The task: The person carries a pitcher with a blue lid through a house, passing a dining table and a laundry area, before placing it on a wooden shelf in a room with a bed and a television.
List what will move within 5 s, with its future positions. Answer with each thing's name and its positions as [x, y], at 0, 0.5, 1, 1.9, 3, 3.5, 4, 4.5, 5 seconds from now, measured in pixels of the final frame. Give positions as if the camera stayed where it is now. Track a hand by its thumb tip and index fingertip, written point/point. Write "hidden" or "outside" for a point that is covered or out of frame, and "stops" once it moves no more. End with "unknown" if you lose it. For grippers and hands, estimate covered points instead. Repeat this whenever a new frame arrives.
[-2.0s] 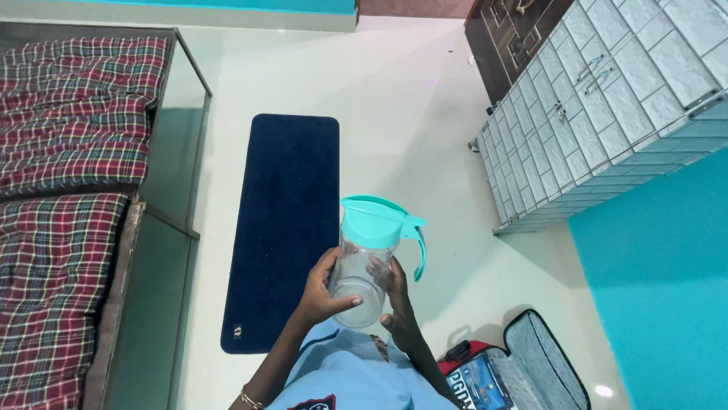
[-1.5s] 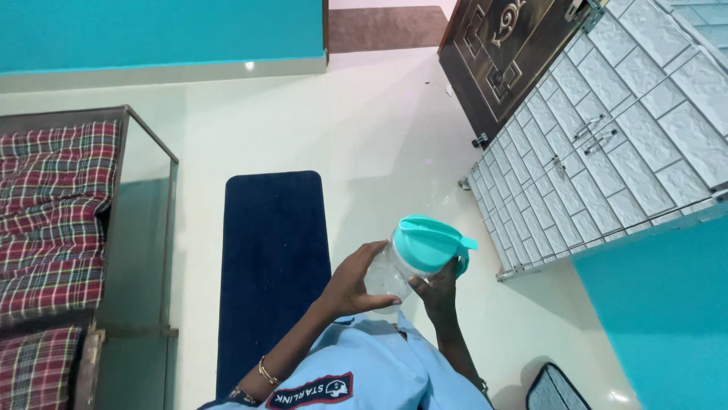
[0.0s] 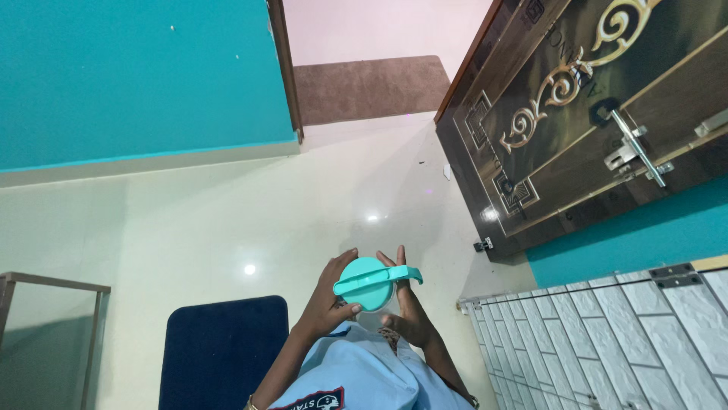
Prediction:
clear pitcher with turquoise lid: [365, 292] [382, 98] [380, 45] outside outside outside outside outside outside
left hand: [364, 307]/[354, 253] [376, 115]/[367, 80] [376, 59]/[370, 46] outside outside outside outside outside outside
right hand: [385, 321]/[405, 246] [418, 104]/[418, 88] [412, 17]/[391, 30] outside outside outside outside outside outside

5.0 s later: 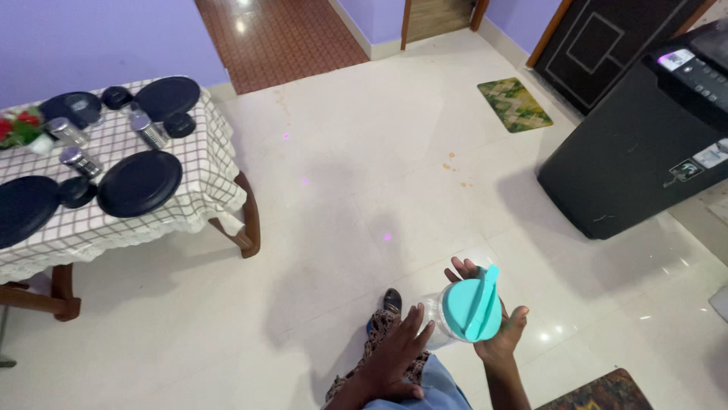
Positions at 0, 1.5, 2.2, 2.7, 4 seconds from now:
clear pitcher with turquoise lid: [458, 315] [390, 36] outside outside outside
left hand: [424, 392]/[427, 318] [379, 20]/[371, 15] outside outside outside
right hand: [530, 307]/[469, 259] [428, 22]/[400, 32] outside outside outside

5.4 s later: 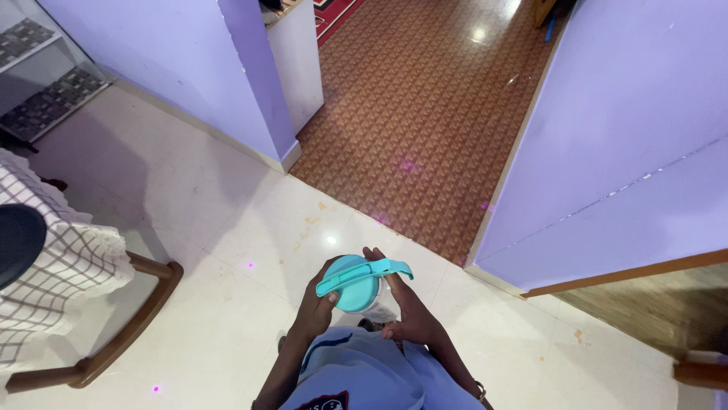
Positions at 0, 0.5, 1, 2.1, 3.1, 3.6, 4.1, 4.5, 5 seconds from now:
clear pitcher with turquoise lid: [357, 289] [366, 296] [361, 303] [356, 304] [356, 310] [359, 308] [320, 323] [308, 324] [307, 319]
left hand: [338, 290]/[349, 258] [346, 297]/[357, 265] [342, 304]/[353, 272] [337, 304]/[345, 274] [337, 309]/[345, 279] [343, 308]/[345, 277] [304, 323]/[303, 292] [292, 327]/[287, 295] [293, 324]/[288, 289]
right hand: [386, 336]/[377, 250] [391, 346]/[387, 259] [386, 351]/[382, 264] unknown

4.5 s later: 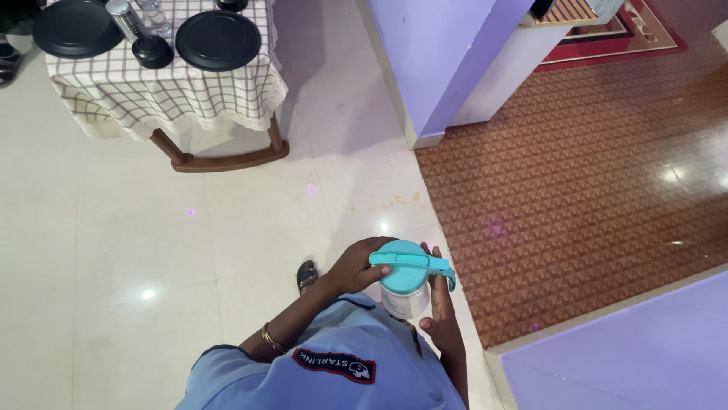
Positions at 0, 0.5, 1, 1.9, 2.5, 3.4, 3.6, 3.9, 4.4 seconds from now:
clear pitcher with turquoise lid: [404, 279] [407, 275] [403, 274] [395, 262] [393, 264] [398, 262] [402, 260] [404, 256] [394, 258]
left hand: [391, 271]/[399, 244] [392, 269]/[403, 241] [391, 267]/[402, 240] [382, 254]/[393, 230] [381, 255]/[391, 233] [386, 258]/[397, 230] [391, 256]/[400, 229] [393, 254]/[401, 226] [385, 254]/[392, 227]
right hand: [423, 321]/[435, 248] [427, 317]/[439, 244] [422, 314]/[438, 243] [413, 297]/[427, 231] [409, 298]/[425, 232] [414, 304]/[432, 236] [420, 299]/[435, 233] [423, 293]/[437, 231] [416, 295]/[427, 231]

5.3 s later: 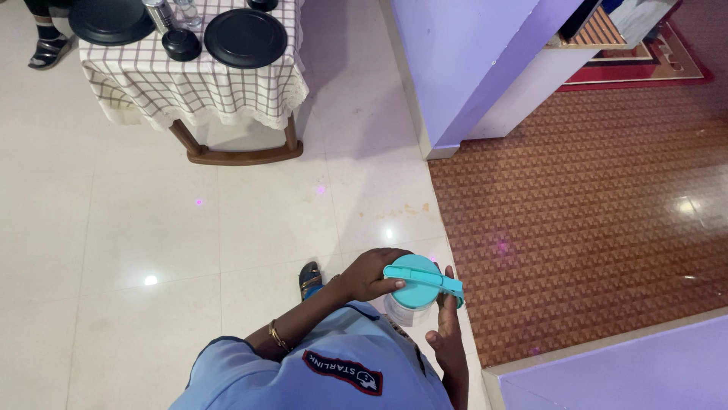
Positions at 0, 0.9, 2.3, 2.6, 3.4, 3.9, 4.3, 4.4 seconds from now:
clear pitcher with turquoise lid: [411, 289] [456, 311] [512, 344] [545, 320] [714, 272] outside outside outside
left hand: [403, 284]/[413, 257] [444, 299]/[458, 280] [515, 330]/[524, 317] [551, 305]/[556, 295] outside outside outside outside
right hand: [432, 333]/[449, 270] [465, 351]/[492, 300] [558, 352]/[541, 321] [591, 329]/[569, 304] outside/[722, 280] outside outside outside

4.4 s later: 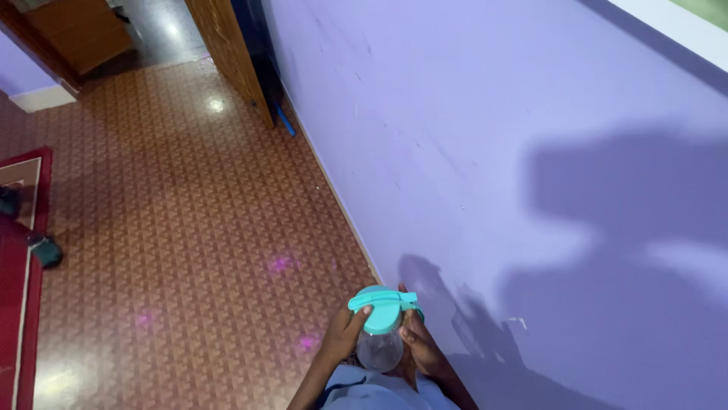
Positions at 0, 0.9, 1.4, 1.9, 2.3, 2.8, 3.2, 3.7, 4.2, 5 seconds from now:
clear pitcher with turquoise lid: [379, 326] [268, 38] [202, 19] outside outside outside outside outside outside outside
left hand: [367, 305]/[372, 293] [265, 35]/[258, 30] [190, 13]/[187, 15] outside outside outside outside outside outside outside
right hand: [401, 329]/[399, 288] [268, 34]/[275, 36] [201, 18]/[207, 19] outside outside outside outside outside outside outside

